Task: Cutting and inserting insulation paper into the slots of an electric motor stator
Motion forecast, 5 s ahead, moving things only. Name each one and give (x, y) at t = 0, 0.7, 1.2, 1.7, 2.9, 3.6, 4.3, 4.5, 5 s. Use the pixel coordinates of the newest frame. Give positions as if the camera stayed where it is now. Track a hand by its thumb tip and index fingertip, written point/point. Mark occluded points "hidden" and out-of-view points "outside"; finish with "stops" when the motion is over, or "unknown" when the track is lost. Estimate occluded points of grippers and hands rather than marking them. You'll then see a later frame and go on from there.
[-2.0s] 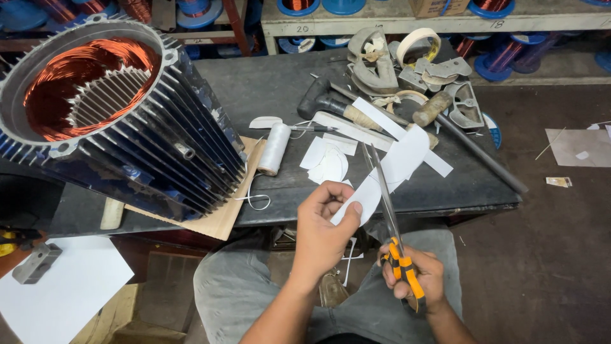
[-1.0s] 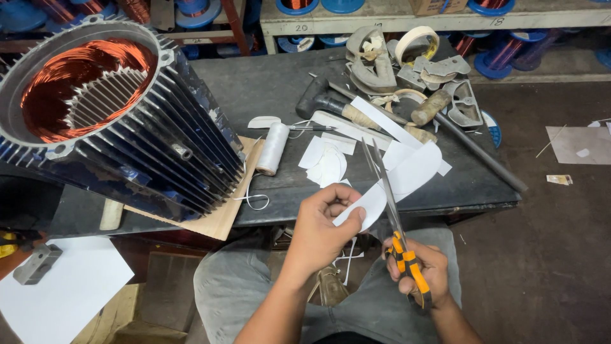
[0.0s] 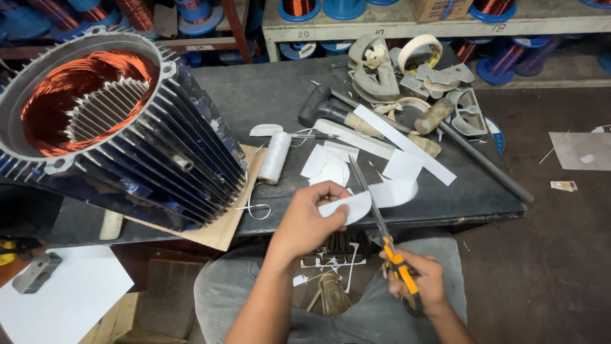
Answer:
orange and black scissors: (390, 245) (425, 234) (426, 240) (411, 244) (385, 252) (386, 250) (386, 252) (387, 252) (391, 254)
short rounded white paper piece: (348, 207) (302, 168) stops
long rounded white paper piece: (393, 193) (387, 202) (391, 221) (338, 200) (349, 209) (347, 208) (344, 206) (343, 204) (343, 199)
left hand: (345, 209)/(349, 205) (378, 207)/(378, 188) (367, 227)/(383, 204) (354, 208)/(353, 212) (367, 209)/(335, 188) (370, 208)/(336, 184) (366, 209)/(334, 182) (363, 209)/(331, 181) (362, 209)/(329, 180)
right hand: (383, 282)/(383, 254) (425, 270)/(411, 240) (430, 277)/(413, 245) (415, 285)/(398, 252) (385, 303)/(370, 248) (384, 297)/(374, 249) (384, 299)/(376, 254) (386, 300)/(377, 255) (390, 301)/(382, 256)

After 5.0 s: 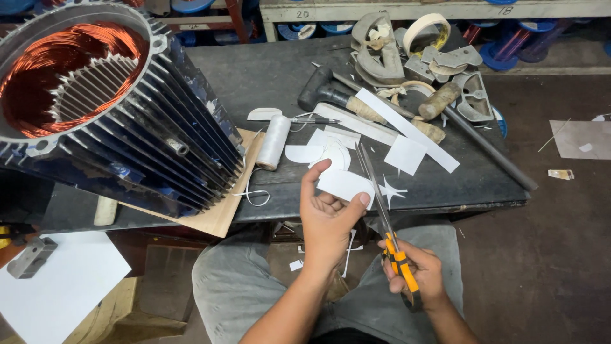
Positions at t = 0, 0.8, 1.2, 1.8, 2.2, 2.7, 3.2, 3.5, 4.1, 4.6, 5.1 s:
orange and black scissors: (392, 241) (394, 245) (394, 244) (402, 236) (431, 211) (426, 166) (413, 153) stops
long rounded white paper piece: (346, 185) (347, 182) (345, 180) (338, 175) (316, 158) hidden hidden hidden hidden hidden hidden
stack of white paper cutouts: (333, 157) (333, 157) (333, 157) (333, 157) (333, 157) (322, 161) (333, 164) (337, 158) (327, 141) (317, 149) (101, 146)
left hand: (365, 195)/(331, 165) (362, 195)/(329, 163) (357, 194)/(326, 161) (349, 195)/(325, 171) (309, 161)/(305, 136) (332, 179)/(311, 154) (348, 176)/(311, 145) (339, 169)/(315, 144) (323, 145)/(311, 126) (327, 154)/(322, 128) (121, 149)/(160, 118)
right hand: (391, 288)/(383, 243) (397, 291)/(385, 247) (397, 290)/(384, 248) (400, 280)/(393, 244) (419, 243)/(436, 208) (446, 194)/(437, 165) (406, 184)/(406, 169) (397, 186)/(400, 173) (396, 190)/(400, 176) (378, 183)/(382, 163) (204, 152)/(210, 149)

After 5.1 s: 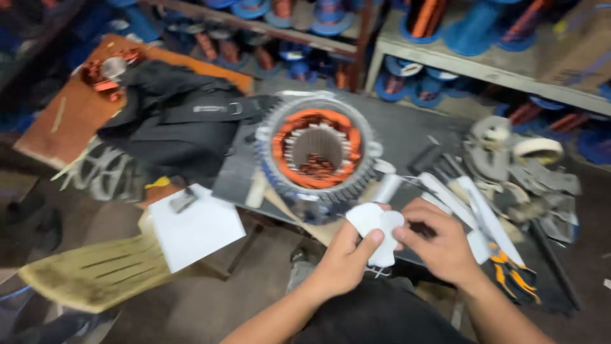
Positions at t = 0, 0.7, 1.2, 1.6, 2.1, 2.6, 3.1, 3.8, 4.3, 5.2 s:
stack of white paper cutouts: (376, 230) (225, 201) (205, 164) (197, 136) (191, 70) (239, 70) hidden hidden (253, 89) (252, 98)
left hand: (380, 232)/(386, 210) (256, 215)/(263, 214) (234, 188)/(241, 199) (219, 162)/(221, 172) (236, 108)/(241, 106) (273, 108)/(275, 105) (288, 116)/(291, 117) (276, 115)/(276, 116) (280, 109)/(282, 112) (268, 129)/(272, 122)
right hand: (396, 230)/(395, 226) (326, 123)/(327, 120) (313, 122)/(315, 127) (324, 119)/(314, 120) (300, 107)/(295, 106) (302, 111)/(303, 113) (310, 116)/(317, 119) (309, 120)/(299, 115) (317, 124)/(307, 118) (293, 114)/(288, 119)

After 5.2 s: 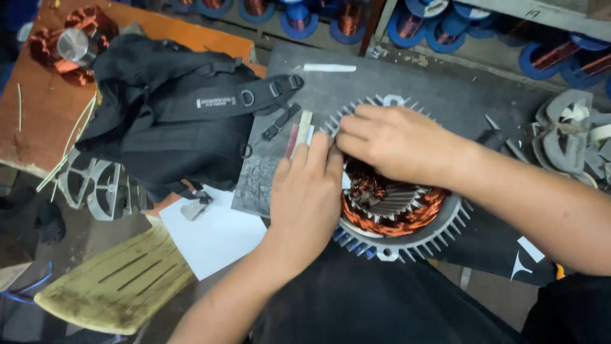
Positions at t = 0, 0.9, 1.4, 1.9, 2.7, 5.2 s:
stack of white paper cutouts: (346, 180) hidden hidden (338, 163) (350, 163) (362, 165)
left hand: (328, 169)/(332, 158) (331, 152)/(334, 157) (333, 156)/(334, 158) (324, 156)/(334, 147) (335, 146)/(334, 148) (343, 169)/(359, 129)
right hand: (356, 139)/(346, 143) (369, 140)/(354, 141) (370, 140)/(350, 145) (357, 139)/(352, 131) (365, 135)/(363, 138) (473, 117)/(479, 114)

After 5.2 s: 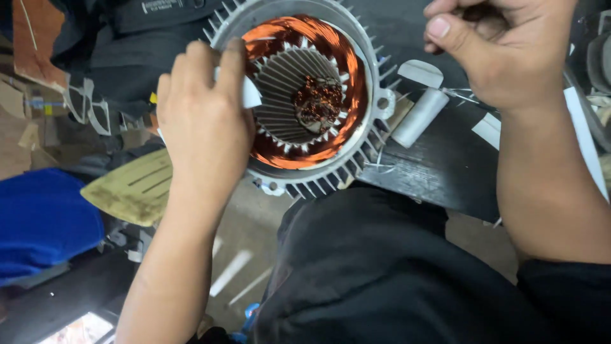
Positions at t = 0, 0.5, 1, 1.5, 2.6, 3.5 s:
stack of white paper cutouts: (244, 91) (141, 132) (149, 106) (130, 39) hidden (254, 87)
left hand: (222, 96)/(229, 42) (147, 108)/(145, 87) (163, 92)/(178, 91) (150, 4)/(172, 17) (253, 48)/(258, 47) (224, 88)/(232, 71)
right hand: (429, 16)/(438, 11) outside (285, 31)/(287, 19) (237, 30)/(242, 23) (310, 49)/(312, 42) (293, 30)/(259, 47)

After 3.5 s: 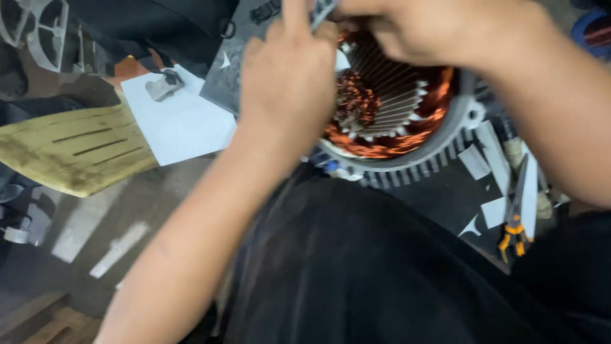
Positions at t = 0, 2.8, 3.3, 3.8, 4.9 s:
stack of white paper cutouts: (341, 60) hidden (341, 81) (335, 60) (223, 119)
left hand: (311, 52)/(320, 37) (336, 39)/(335, 28) (313, 72)/(314, 39) (312, 67)/(317, 46) (250, 103)/(262, 68)
right hand: (378, 18)/(339, 23) (384, 31)/(362, 20) unknown

